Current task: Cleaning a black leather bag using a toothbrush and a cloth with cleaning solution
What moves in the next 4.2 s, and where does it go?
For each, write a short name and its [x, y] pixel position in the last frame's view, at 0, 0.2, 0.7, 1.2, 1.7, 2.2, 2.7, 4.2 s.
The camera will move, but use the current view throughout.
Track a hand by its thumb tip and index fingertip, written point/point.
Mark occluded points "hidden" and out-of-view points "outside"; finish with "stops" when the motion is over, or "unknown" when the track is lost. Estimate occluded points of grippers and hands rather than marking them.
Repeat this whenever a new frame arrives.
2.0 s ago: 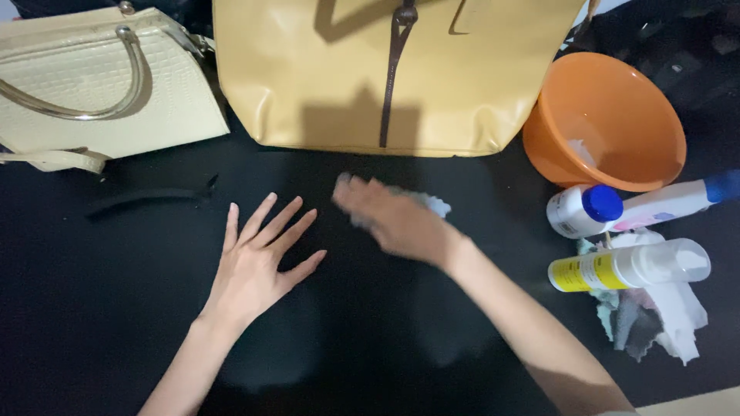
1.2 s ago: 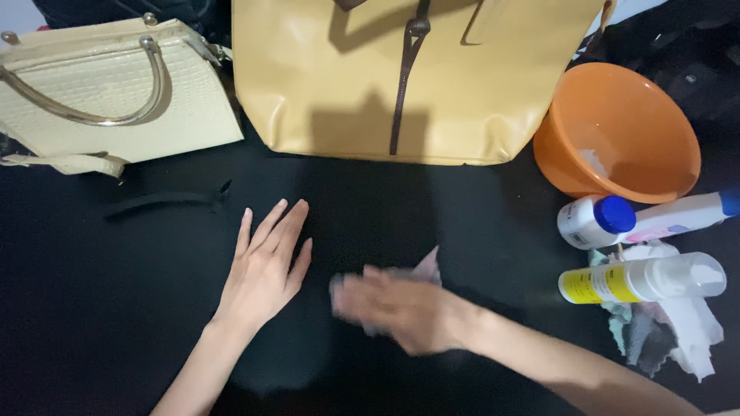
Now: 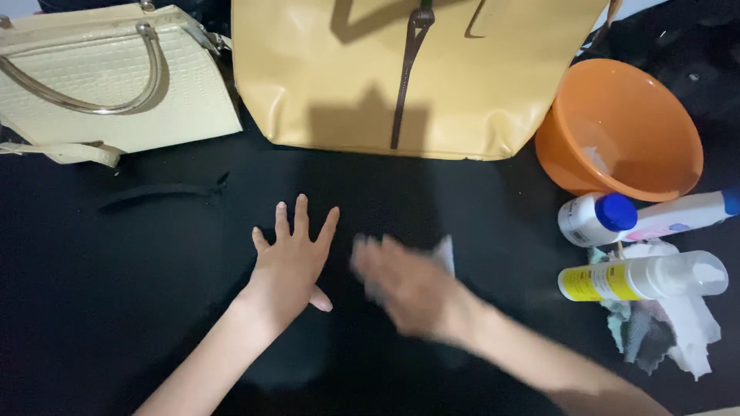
pink and gray cloth: [401, 269] [403, 281] [424, 335] [408, 280] [418, 280] [420, 247] [415, 225] [410, 245]
left hand: [323, 314]/[334, 214] [320, 311]/[334, 212] [327, 312]/[330, 209] [325, 310]/[332, 215] [326, 310]/[327, 219] [323, 308]/[327, 217] [325, 309]/[327, 218] [379, 203]/[382, 214]
right hand: [370, 290]/[348, 262] [386, 298]/[355, 271] [385, 342]/[377, 297] [385, 285]/[370, 245] [387, 275]/[383, 238] [394, 242]/[386, 211] [380, 212]/[379, 187] [447, 222]/[431, 221]

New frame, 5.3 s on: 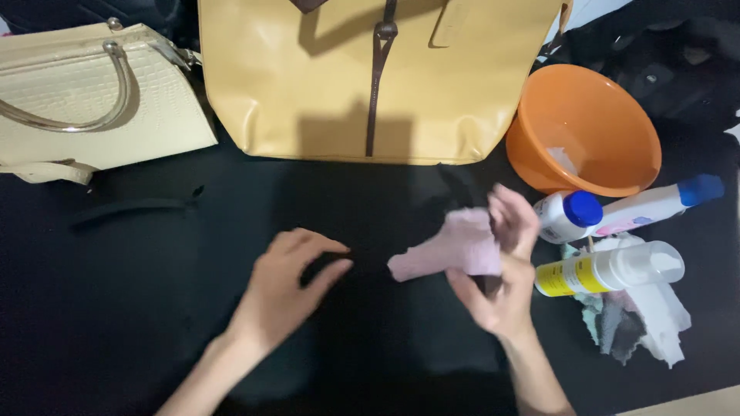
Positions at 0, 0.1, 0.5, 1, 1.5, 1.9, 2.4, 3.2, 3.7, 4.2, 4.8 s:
pink and gray cloth: [456, 246] [448, 242] [373, 181] [373, 192] [374, 251] [380, 352] [354, 365] [388, 359] [389, 341] [392, 267] [388, 211]
left hand: [346, 266]/[347, 254] [312, 253]/[313, 240] [331, 231]/[324, 196] [328, 231]/[317, 191] stops
right hand: [451, 268]/[458, 266] [443, 242]/[436, 209] [371, 196]/[356, 184] [361, 200]/[363, 180] [368, 281]/[355, 244] [368, 372]/[359, 330] [347, 399]/[321, 368] [377, 371]/[372, 332] [375, 353]/[381, 339] [381, 291]/[379, 248] [376, 221]/[380, 206]

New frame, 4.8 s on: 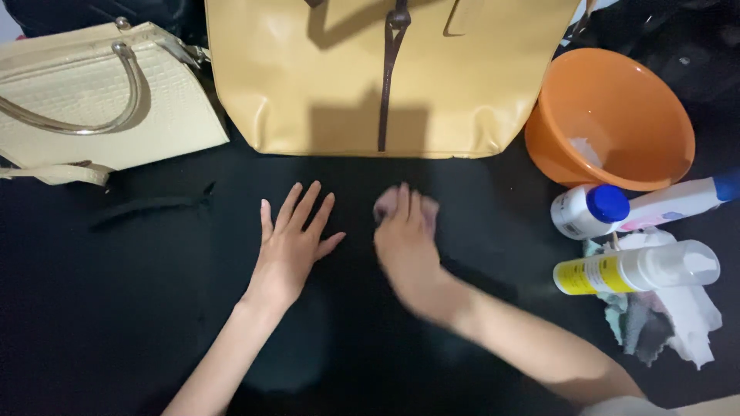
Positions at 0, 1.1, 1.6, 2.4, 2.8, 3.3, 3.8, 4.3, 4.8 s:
pink and gray cloth: [406, 211] [396, 203] [412, 191] [395, 216] [401, 205] [417, 198] [423, 184] [404, 193] [439, 303]
left hand: [345, 235]/[333, 196] [347, 239]/[335, 201] [344, 238]/[331, 198] [343, 239]/[332, 200] [343, 237]/[333, 198] [344, 238]/[332, 199] [346, 240]/[333, 199] [373, 293]/[372, 205] [376, 292]/[376, 198]
right hand: [394, 221]/[398, 206] [389, 217]/[392, 207] [397, 200]/[401, 193] [383, 224]/[388, 221] [394, 213]/[402, 192] [403, 208]/[404, 202] [410, 195]/[412, 185] [420, 204]/[412, 198] [454, 299]/[436, 314]

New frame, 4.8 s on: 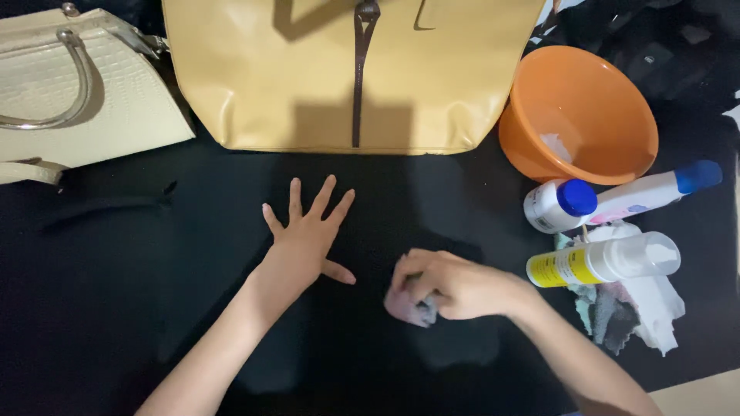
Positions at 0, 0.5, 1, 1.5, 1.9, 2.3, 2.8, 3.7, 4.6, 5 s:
pink and gray cloth: [413, 300] [414, 298] [424, 167] [427, 170] [427, 166] [432, 268] [430, 265] [438, 174] [441, 183] [445, 183]
left hand: [351, 291]/[351, 195] [351, 290]/[351, 196] [374, 293]/[373, 190] [370, 293]/[374, 186] [366, 292]/[376, 185] [369, 288]/[377, 185] [372, 287]/[371, 187] [369, 290]/[372, 190] [371, 302]/[366, 198] [369, 301]/[367, 198]
right hand: [428, 296]/[410, 311] [408, 312]/[414, 326] [426, 184]/[407, 175] [425, 182]/[416, 173] [419, 178]/[417, 169] [432, 287]/[421, 257] [423, 284]/[420, 266] [432, 181]/[427, 168] [431, 188]/[437, 178] [441, 188]/[441, 180]

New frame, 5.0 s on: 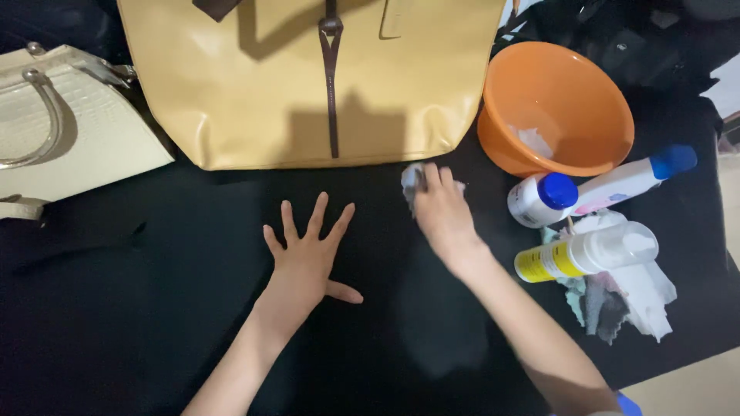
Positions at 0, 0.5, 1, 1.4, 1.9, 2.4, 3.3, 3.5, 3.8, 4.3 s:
pink and gray cloth: [427, 187] [412, 183] [438, 184] [434, 243] [454, 293] [454, 324] [456, 304] [424, 210] [430, 215] [432, 207]
left hand: [358, 312]/[350, 208] [359, 312]/[350, 209] [408, 274]/[387, 191] [404, 280]/[383, 185] [402, 300]/[383, 184] [395, 297]/[382, 185] [399, 303]/[394, 189] [396, 304]/[391, 191] stops
right hand: [424, 192]/[423, 184] [410, 188]/[406, 179] [431, 203]/[431, 172] [419, 281]/[415, 265] [449, 312]/[436, 311] [455, 326]/[450, 347] [461, 338]/[434, 297] [412, 238]/[399, 200] [417, 233]/[411, 209] [421, 224]/[417, 191]

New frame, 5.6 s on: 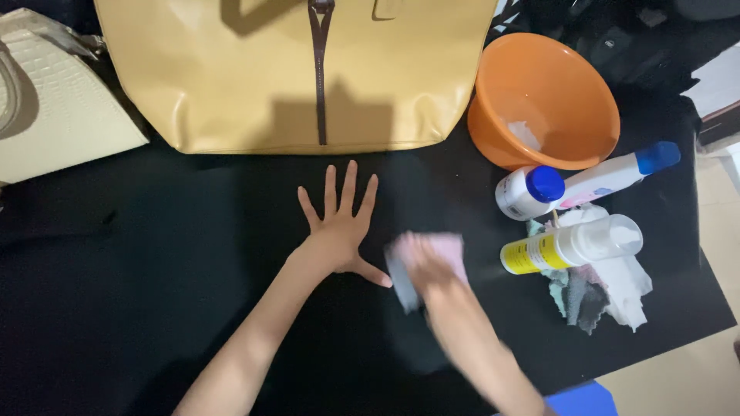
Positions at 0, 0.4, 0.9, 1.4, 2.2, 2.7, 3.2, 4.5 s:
pink and gray cloth: [425, 266] [416, 207] [401, 194] [432, 179] [433, 216] [453, 209] [463, 355] [460, 332]
left hand: [388, 291]/[373, 178] [385, 295]/[373, 180] [387, 293]/[360, 176] [389, 292]/[348, 164] [383, 294]/[352, 173] [386, 294]/[378, 175] stops
right hand: [413, 285]/[395, 249] [420, 227]/[397, 196] [392, 206]/[382, 178] [431, 182]/[450, 171] [433, 236]/[420, 251] [479, 228]/[438, 183] [452, 366]/[448, 361] [493, 391]/[452, 337]

